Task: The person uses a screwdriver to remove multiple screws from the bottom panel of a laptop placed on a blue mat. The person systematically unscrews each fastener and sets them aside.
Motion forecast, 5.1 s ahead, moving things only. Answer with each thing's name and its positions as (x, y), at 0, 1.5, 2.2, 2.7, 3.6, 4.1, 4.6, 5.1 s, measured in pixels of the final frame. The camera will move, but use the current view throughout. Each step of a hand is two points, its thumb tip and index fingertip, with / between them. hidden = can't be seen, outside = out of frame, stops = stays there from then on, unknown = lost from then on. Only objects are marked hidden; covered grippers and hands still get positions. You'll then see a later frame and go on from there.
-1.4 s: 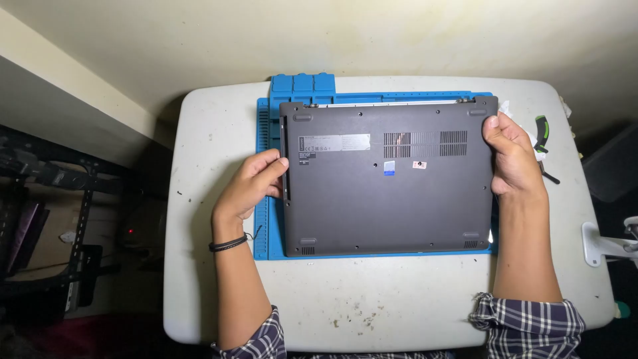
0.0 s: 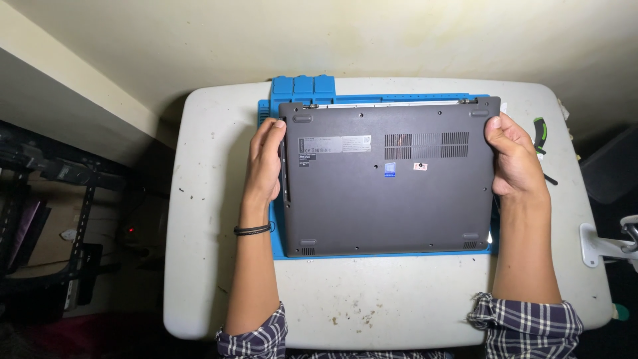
dark gray laptop: (389, 177) (378, 187) (372, 192) stops
left hand: (282, 123)/(277, 142) (298, 150)/(288, 121) (291, 156)/(269, 123) (291, 155)/(271, 127) (289, 155)/(270, 128) (289, 154)/(270, 130) (291, 155)/(268, 128) (286, 154)/(265, 128)
right hand: (491, 115)/(471, 111) (454, 134)/(471, 130) (418, 185)/(435, 150) (305, 250)/(297, 236) (310, 250)/(302, 232) (379, 235)/(374, 231) (456, 250)/(440, 233) (500, 219)/(489, 195)

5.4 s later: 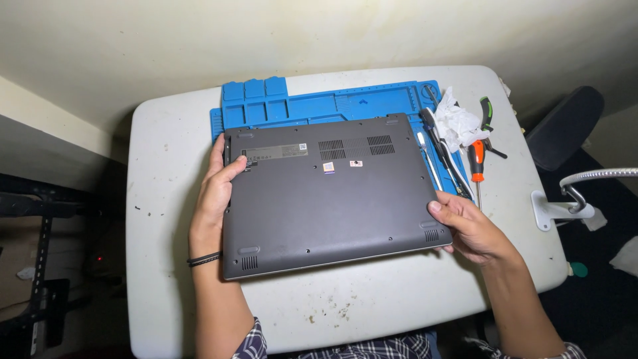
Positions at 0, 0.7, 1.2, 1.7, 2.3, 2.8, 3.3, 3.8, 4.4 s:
dark gray laptop: (332, 189) (337, 192) (344, 196) stops
left hand: (241, 158)/(218, 135) (245, 158)/(222, 131) (252, 163)/(238, 143) (248, 153)/(236, 145) (268, 152)/(235, 138) (278, 159)/(238, 143) (288, 171)/(258, 143) (290, 166)/(262, 138) (289, 166)/(260, 136)
right hand: (435, 209)/(421, 209) (414, 144)/(403, 163) (417, 152)/(436, 175) (413, 153)/(432, 168) (407, 158)/(435, 152) (392, 156)/(409, 135) (393, 152)/(407, 133) (440, 161)/(451, 147) (445, 155)/(453, 158)

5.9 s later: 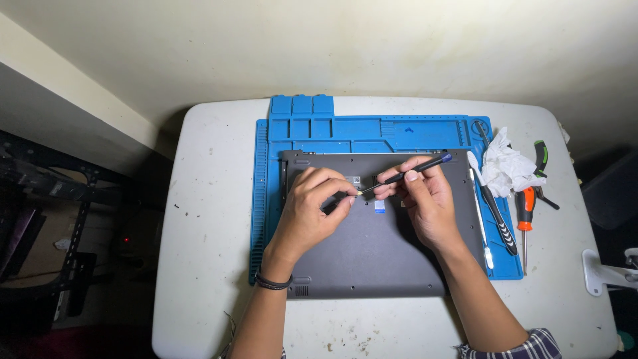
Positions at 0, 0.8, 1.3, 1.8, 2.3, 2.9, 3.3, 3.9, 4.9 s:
black precision screwdriver with blue cap: (401, 177) (417, 174) (445, 172) (446, 173) (445, 174) (444, 181) (406, 199) (399, 186) (412, 172)
left hand: (351, 197)/(355, 195) (293, 173)/(296, 169) (336, 192)/(339, 189) (366, 203)/(375, 204) (366, 208)/(371, 205) (356, 205)/(364, 199) (356, 205)/(363, 199) (378, 206)/(383, 193) (352, 185)/(371, 172)
right hand: (410, 174)/(404, 167) (440, 162)/(436, 158) (479, 164)/(473, 158) (475, 162)/(470, 159) (474, 163)/(469, 159) (466, 168)/(462, 164) (401, 196)/(397, 197) (376, 188)/(389, 185) (399, 169)/(408, 166)

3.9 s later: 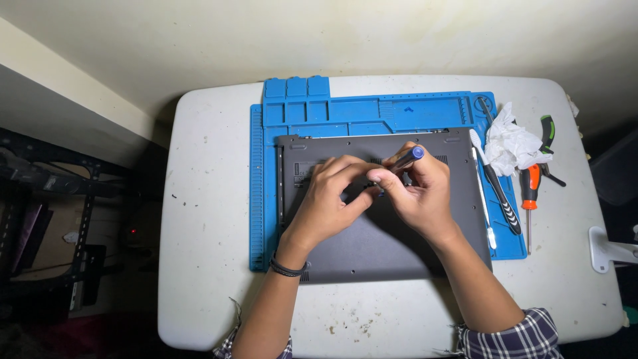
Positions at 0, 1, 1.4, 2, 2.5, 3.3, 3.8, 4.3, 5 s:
black precision screwdriver with blue cap: (396, 168) (409, 153) (423, 154) (406, 164) (408, 157) (408, 155) (403, 159) (406, 164) (417, 164)
left hand: (375, 189)/(380, 176) (348, 168)/(368, 154) (347, 172)/(364, 163) (349, 175)/(368, 163) (348, 174)/(367, 164) (354, 188)/(365, 167) (356, 188)/(361, 172) stops
right hand: (372, 170)/(386, 167) (395, 149)/(405, 146) (416, 144)/(423, 143) (392, 160)/(391, 159) (398, 154)/(392, 142) (413, 157)/(421, 134) (393, 154)/(420, 142) (420, 169)/(420, 158) (418, 157)/(437, 154)

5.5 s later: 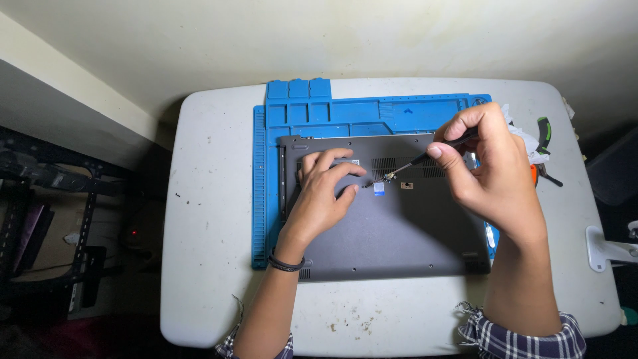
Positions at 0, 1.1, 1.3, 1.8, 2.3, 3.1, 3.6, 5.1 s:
black precision screwdriver with blue cap: (429, 156) (459, 154) (454, 158) (472, 153) (470, 153) (422, 145) (418, 139) (413, 145)
left hand: (352, 188)/(363, 177) (359, 193)/(362, 179) (359, 193)/(362, 179) (359, 192)/(364, 179) (372, 195)/(374, 180) (320, 154)/(322, 145) (334, 162)/(332, 148) (340, 169)/(337, 150)
right hand: (434, 145)/(455, 138) (462, 144)/(479, 143) (454, 153)/(468, 149) (473, 144)/(485, 146) (488, 134)/(501, 142) (444, 126)/(459, 130) (449, 119)/(465, 124) (442, 124)/(458, 129)

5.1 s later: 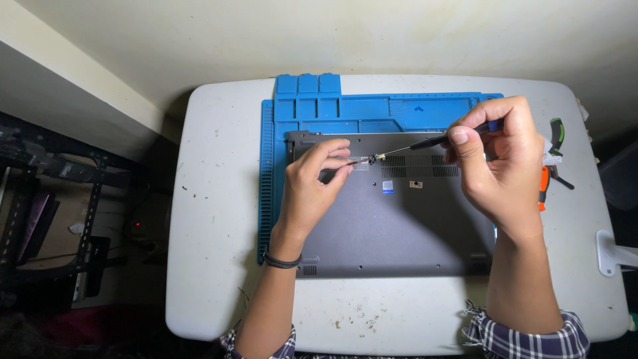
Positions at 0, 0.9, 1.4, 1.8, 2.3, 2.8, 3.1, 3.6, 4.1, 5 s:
black precision screwdriver with blue cap: (427, 144) (331, 121) (320, 117) (330, 115) (382, 117) (404, 128) (409, 132) (411, 137) (412, 143) (428, 137)
left hand: (349, 166)/(347, 147) (289, 161)/(293, 140) (292, 159)/(297, 139) (292, 157)/(300, 137) (291, 158)/(301, 140) (325, 155)/(331, 132) (359, 166)/(360, 153) (363, 168)/(364, 164) (367, 176)/(366, 176) (345, 168)/(342, 174)
right hand: (457, 124)/(474, 128) (342, 115)/(345, 111) (327, 117)/(321, 111) (342, 110)/(339, 105) (403, 106)/(406, 106) (435, 113)/(439, 106) (437, 112)/(444, 103) (436, 115)/(441, 106) (436, 116)/(439, 106) (457, 116)/(470, 113)

